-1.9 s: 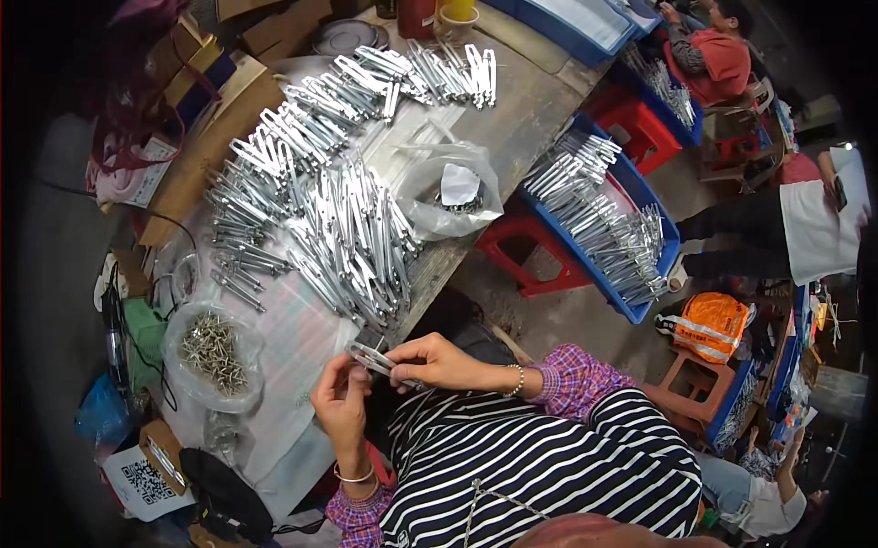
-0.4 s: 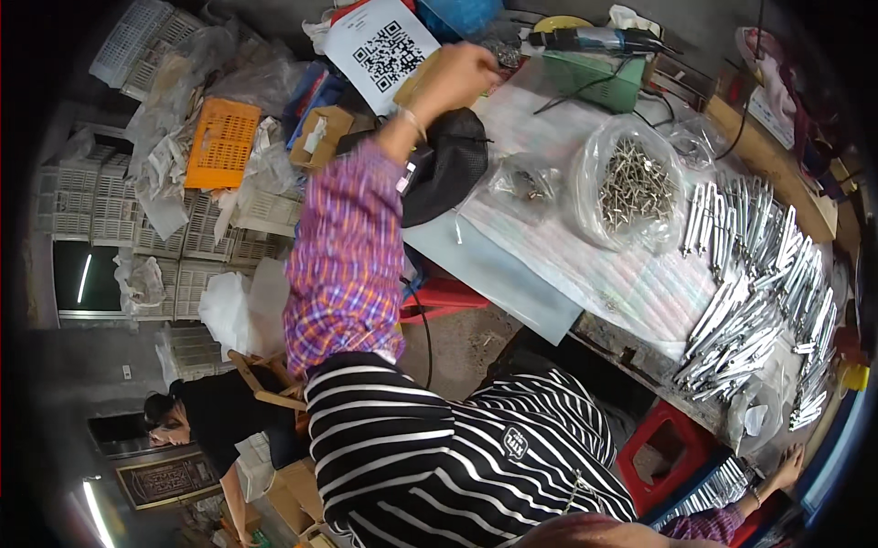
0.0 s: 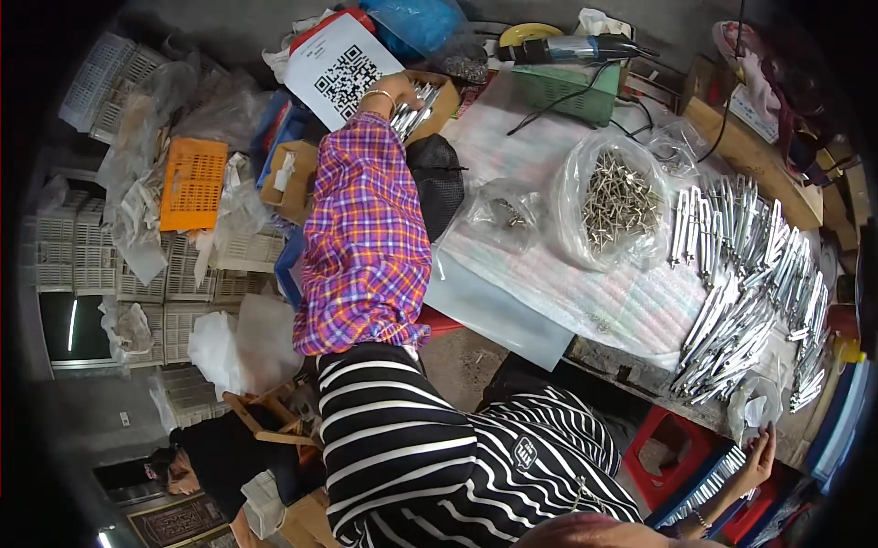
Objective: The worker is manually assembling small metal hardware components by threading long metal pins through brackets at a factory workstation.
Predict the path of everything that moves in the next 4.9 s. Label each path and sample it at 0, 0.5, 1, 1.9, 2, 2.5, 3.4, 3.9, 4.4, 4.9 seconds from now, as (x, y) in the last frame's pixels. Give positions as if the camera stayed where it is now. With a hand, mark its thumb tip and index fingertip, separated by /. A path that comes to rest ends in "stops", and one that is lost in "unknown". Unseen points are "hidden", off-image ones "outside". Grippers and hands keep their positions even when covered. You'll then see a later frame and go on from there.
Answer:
flat silver metal bar: hidden (409, 109) (397, 66) (629, 349) (628, 347) (632, 326) (607, 271) (612, 269) (617, 293) (629, 323)
left hand: (417, 112)/(406, 99) (397, 106)/(397, 100) (413, 68)/(404, 64) (635, 350)/(640, 335) (633, 351)/(640, 336) (563, 158)/(554, 137) (589, 148)/(583, 139) (581, 146)/(580, 147) (560, 142)/(560, 135) (502, 225)/(499, 215)
right hand: (767, 433)/(773, 421) (717, 418)/(719, 404) (673, 410)/(674, 397) (630, 366)/(619, 354) (630, 364)/(620, 352) (633, 345)/(627, 338) (615, 287)/(616, 278) (625, 283)/(626, 275) (634, 304)/(632, 295) (645, 336)/(646, 328)

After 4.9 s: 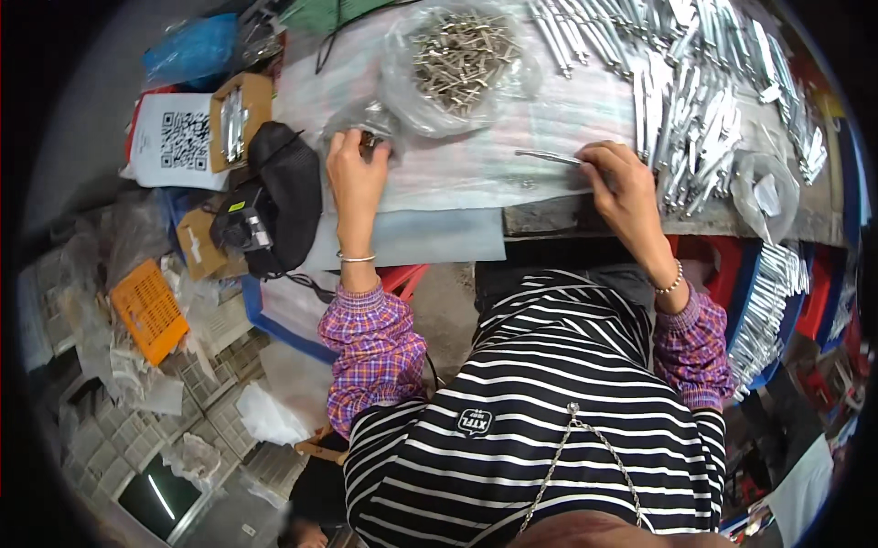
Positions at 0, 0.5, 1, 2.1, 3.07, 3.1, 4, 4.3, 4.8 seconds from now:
flat silver metal bar: (564, 160) (596, 142) (541, 159) (596, 161) (623, 218) stops
small metal pivot fitting: hidden hidden hidden (362, 150) (536, 193) (542, 196) (571, 216) (577, 221) (581, 231)
left hand: (376, 143)/(367, 137) (375, 140)/(368, 136) (377, 146)/(374, 137) (372, 145)/(367, 141) (519, 179)/(523, 167) (530, 184)/(534, 173) (571, 222)/(570, 206) (576, 231)/(576, 215) (577, 238)/(582, 226)
right hand: (590, 165)/(587, 155) (598, 161)/(584, 141) (551, 173)/(553, 158) (578, 188)/(571, 183) (602, 221)/(593, 216) (601, 222)/(592, 217) (593, 224)/(586, 216) stops

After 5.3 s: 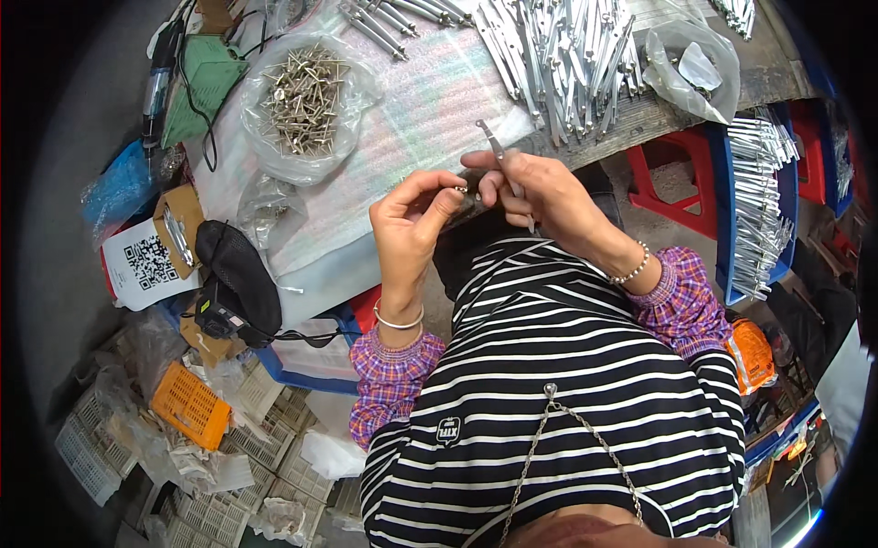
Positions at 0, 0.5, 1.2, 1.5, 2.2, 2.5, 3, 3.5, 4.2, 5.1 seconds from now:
flat silver metal bar: (509, 171) (496, 195) (484, 228) (486, 231) (488, 233) (488, 238) (490, 238) (487, 229) (492, 203) (494, 206)
small metal pivot fitting: (462, 189) (466, 194) (480, 220) (481, 224) (485, 226) (485, 233) (488, 233) (486, 224) (487, 200) (493, 204)
left hand: (461, 193)/(459, 185) (457, 193)/(461, 188) (472, 217)/(477, 209) (471, 222)/(476, 215) (472, 225)/(479, 217) (472, 232)/(478, 221) (475, 231)/(478, 222) (473, 224)/(479, 217) (472, 214)/(481, 193) (491, 215)/(489, 195)
right hand: (504, 163)/(472, 174) (506, 207)/(493, 183) (510, 228)/(499, 212) (510, 230)/(501, 215) (507, 232)/(503, 215) (508, 236)/(504, 220) (514, 240)/(507, 222) (518, 232)/(507, 214) (512, 208)/(515, 193) (516, 212)/(518, 200)

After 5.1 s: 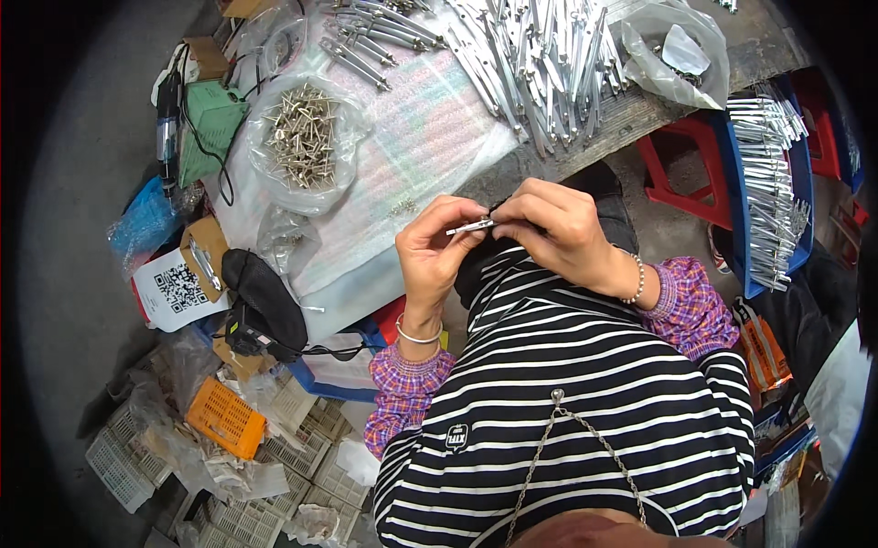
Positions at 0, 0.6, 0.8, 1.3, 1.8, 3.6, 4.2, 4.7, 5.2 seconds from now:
flat silver metal bar: (486, 223) (483, 243) (482, 243) (483, 231) (481, 240) (478, 225) (482, 224) (459, 240) (461, 254)
small metal pivot fitting: (484, 222) (479, 242) (478, 241) (479, 229) (474, 238) (474, 222) (479, 220) (456, 238) (451, 242)
left hand: (485, 232)/(480, 213) (476, 231)/(475, 232) (478, 231)/(476, 230) (474, 236)/(475, 222) (476, 235)/(474, 229) (476, 228)/(471, 217) (477, 229)/(474, 220) (457, 240)/(459, 225) (450, 248)/(454, 230)
right hand: (507, 228)/(506, 216) (499, 251)/(502, 237) (499, 249)/(501, 236) (499, 239)/(501, 226) (495, 249)/(498, 233) (491, 236)/(499, 224) (494, 233)/(500, 222) (563, 306)/(511, 308) outside

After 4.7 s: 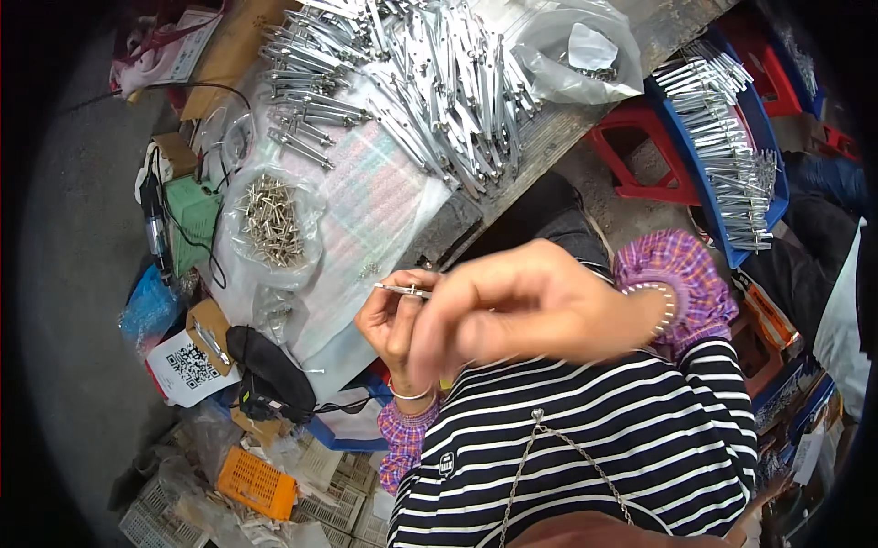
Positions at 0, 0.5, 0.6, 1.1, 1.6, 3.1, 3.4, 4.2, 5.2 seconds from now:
flat silver metal bar: (416, 292) (422, 303) (419, 303) (406, 304) (395, 305) (385, 308) (395, 308) (394, 314) (432, 278)
small metal pivot fitting: (413, 290) (410, 295) (408, 294) (395, 294) (383, 294) (374, 302) (390, 306) (393, 312) (427, 286)
long metal pin: hidden hidden hidden hidden hidden (381, 298) (407, 313) (403, 314) hidden
left hand: (414, 293)/(413, 279) (410, 300)/(412, 283) (407, 301)/(408, 283) (378, 313)/(374, 303) (386, 306)/(382, 294) (375, 305)/(373, 294) (393, 307)/(385, 294) (395, 308)/(389, 304) (420, 291)/(415, 285)
right hand: (457, 346)/(422, 353) outside outside (354, 359)/(336, 353) (281, 224)/(269, 222) (390, 293)/(389, 288) (420, 322)/(408, 303) (425, 321)/(408, 309) (442, 284)/(435, 279)

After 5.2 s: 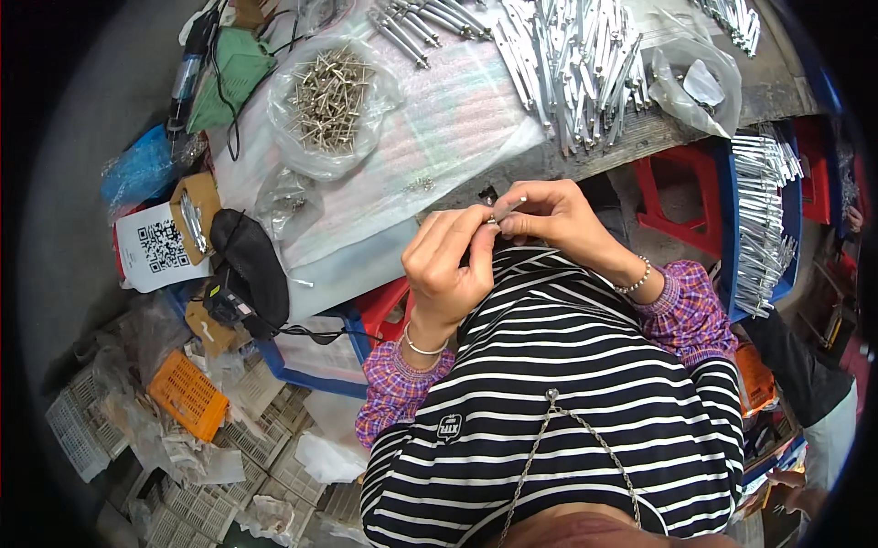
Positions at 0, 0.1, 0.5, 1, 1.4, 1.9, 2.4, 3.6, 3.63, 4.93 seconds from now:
flat silver metal bar: (499, 215) (511, 213) (503, 215) (672, 110) hidden hidden hidden (357, 217) (358, 218) (401, 215)
long metal pin: hidden hidden hidden hidden hidden hidden hidden (380, 243) (382, 244) (426, 240)
left hand: (484, 224)/(485, 214) (491, 222)/(493, 213) (495, 227)/(493, 205) (670, 114)/(681, 109) (688, 122)/(698, 124) (700, 118)/(696, 116) (700, 109)/(697, 106) (380, 208)/(375, 196) (382, 210)/(376, 198) (430, 208)/(424, 193)
right hand: (505, 225)/(497, 218) (511, 225)/(502, 218) (516, 225)/(504, 211) (620, 210)/(600, 186) (615, 217)/(597, 203) (614, 211)/(599, 203) (611, 210)/(599, 204) (461, 183)/(445, 175) (459, 182)/(442, 175) (474, 185)/(462, 183)

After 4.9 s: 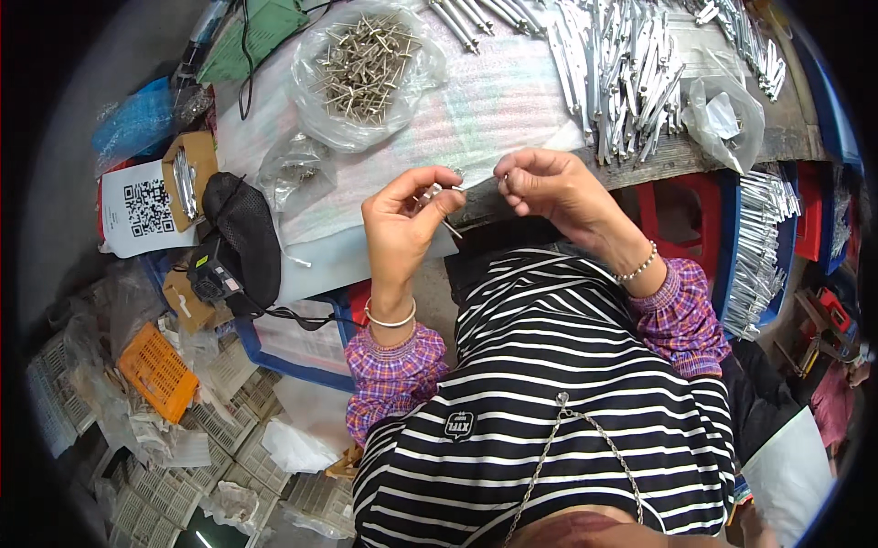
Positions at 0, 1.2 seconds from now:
flat silver metal bar: (427, 197) (482, 212)
left hand: (459, 194)/(455, 177) (491, 211)/(498, 195)
right hand: (512, 176)/(497, 173) (511, 196)/(500, 205)

